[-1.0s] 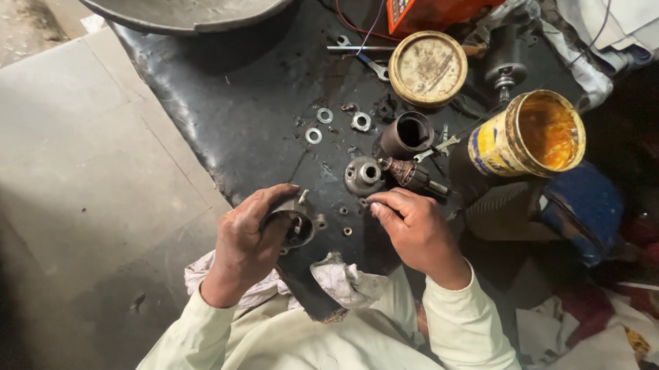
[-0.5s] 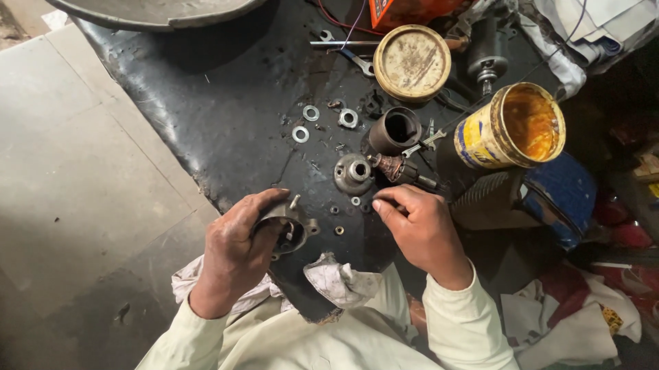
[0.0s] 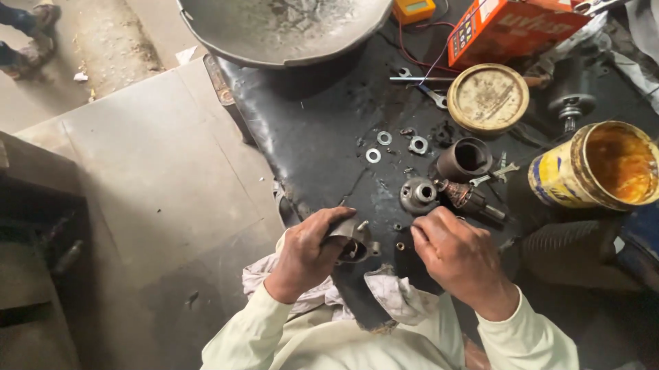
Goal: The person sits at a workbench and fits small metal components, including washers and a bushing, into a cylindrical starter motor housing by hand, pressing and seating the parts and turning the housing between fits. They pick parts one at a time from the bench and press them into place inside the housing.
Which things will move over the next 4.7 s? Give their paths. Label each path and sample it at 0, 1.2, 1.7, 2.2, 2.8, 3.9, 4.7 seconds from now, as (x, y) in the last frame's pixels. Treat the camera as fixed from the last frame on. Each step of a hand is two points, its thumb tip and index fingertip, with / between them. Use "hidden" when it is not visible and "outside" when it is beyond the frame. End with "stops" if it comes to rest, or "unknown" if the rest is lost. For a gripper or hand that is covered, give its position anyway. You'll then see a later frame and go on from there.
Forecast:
small dark bushing: (416, 222) (366, 228) (366, 230) hidden hidden hidden hidden
small black washer: hidden hidden hidden (429, 230) (438, 223) (369, 227) hidden
left hand: (340, 239)/(347, 211) (346, 239)/(351, 214) (348, 239)/(353, 215) (340, 237)/(352, 214) (347, 235)/(353, 210) stops
right hand: (414, 233)/(417, 226) (375, 244)/(372, 235) (376, 237)/(368, 227) (435, 238)/(435, 226) (446, 219)/(444, 216) (381, 237)/(377, 216) (433, 228)/(434, 218)

